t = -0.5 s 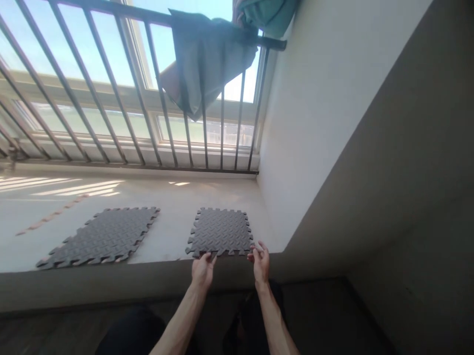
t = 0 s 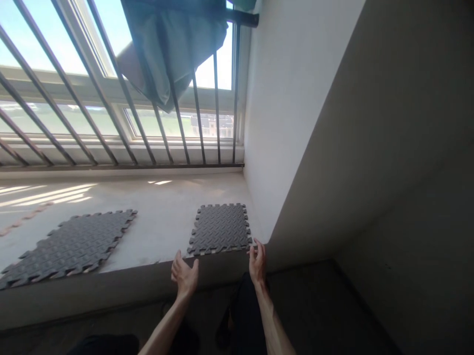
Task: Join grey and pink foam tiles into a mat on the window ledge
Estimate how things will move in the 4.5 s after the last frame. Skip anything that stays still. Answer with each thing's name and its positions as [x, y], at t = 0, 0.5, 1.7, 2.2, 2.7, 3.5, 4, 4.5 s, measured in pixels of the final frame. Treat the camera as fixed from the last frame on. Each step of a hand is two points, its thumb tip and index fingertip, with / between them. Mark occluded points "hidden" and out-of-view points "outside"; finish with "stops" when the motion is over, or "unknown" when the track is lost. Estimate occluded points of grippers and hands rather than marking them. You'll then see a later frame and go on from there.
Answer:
grey foam tile: [221, 228] [232, 225] stops
grey foam tile: [74, 245] [74, 245] [74, 245] [78, 242] [81, 239] [171, 228] [170, 231] [173, 233]
left hand: [193, 258]/[179, 251] [211, 260]/[208, 246] [167, 262]/[167, 248] unknown
right hand: [253, 248]/[253, 241] [256, 246]/[259, 237] [250, 256]/[250, 248] [258, 258]/[257, 253] [250, 256]/[247, 252] [206, 241]/[212, 235] [205, 245]/[208, 239] [207, 253]/[207, 245]

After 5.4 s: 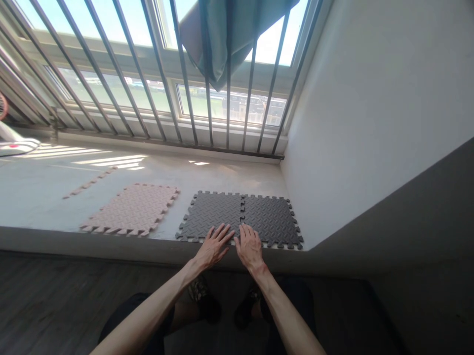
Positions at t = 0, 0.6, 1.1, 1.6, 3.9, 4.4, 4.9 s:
pink foam tile: [133, 208] [133, 208] [133, 208] [133, 208] [133, 208] [131, 204] [129, 199]
left hand: [226, 246]/[235, 232] [228, 248]/[235, 230] [206, 224]/[202, 211] [197, 221]/[194, 209] unknown
right hand: [235, 239]/[236, 228] [231, 217]/[239, 206] [243, 205]/[248, 199] [245, 203]/[245, 200] unknown

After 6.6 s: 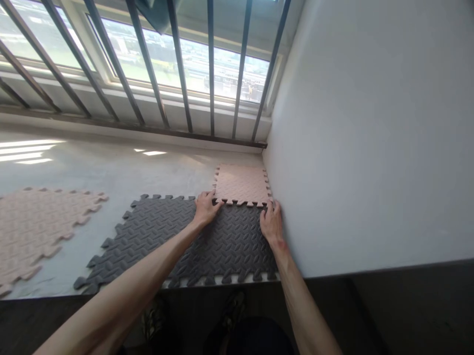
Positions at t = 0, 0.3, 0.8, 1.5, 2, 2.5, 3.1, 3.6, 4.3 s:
left hand: [220, 202]/[217, 192] [221, 198]/[219, 190] [218, 203]/[217, 196] [217, 202]/[217, 196] [235, 221]/[233, 202] [237, 224]/[229, 200] [225, 229]/[215, 206] [121, 279]/[112, 249] [94, 290]/[97, 257]
right hand: [265, 211]/[268, 200] [264, 210]/[266, 199] [266, 208]/[264, 201] [265, 212]/[263, 203] [248, 215]/[253, 204] [237, 215]/[243, 203] [240, 215]/[251, 203] [233, 298]/[232, 267] [243, 292]/[240, 270]

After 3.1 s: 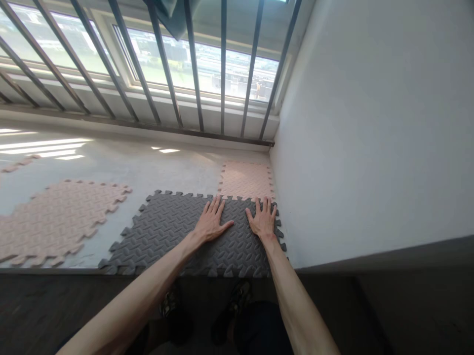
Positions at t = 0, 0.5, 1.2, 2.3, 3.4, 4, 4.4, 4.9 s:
pink foam tile: [59, 219] [59, 219] [59, 219] [59, 219] [58, 209] [188, 172] [196, 172] [196, 172]
left hand: [234, 221]/[225, 200] [146, 258]/[137, 233] [127, 264]/[127, 238] [2, 242]/outside outside [154, 190]/[143, 189] unknown
right hand: [248, 209]/[258, 197] [241, 280]/[241, 253] [251, 275]/[248, 256] [245, 304]/[240, 292] [242, 300]/[237, 289] [211, 188]/[222, 179] [216, 183]/[221, 181] [218, 192]/[222, 184]

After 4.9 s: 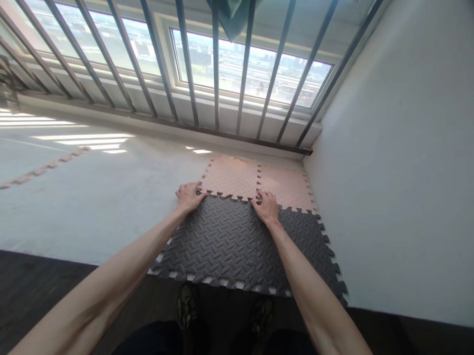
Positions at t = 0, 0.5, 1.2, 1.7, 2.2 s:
left hand: [205, 193]/[201, 184] [231, 211]/[233, 195] [224, 212]/[216, 191] [227, 212]/[225, 195] [225, 212]/[225, 194]
right hand: [253, 200]/[257, 192] [253, 209]/[252, 198] [229, 211]/[239, 197] [237, 203]/[245, 190] [246, 179]/[256, 171]

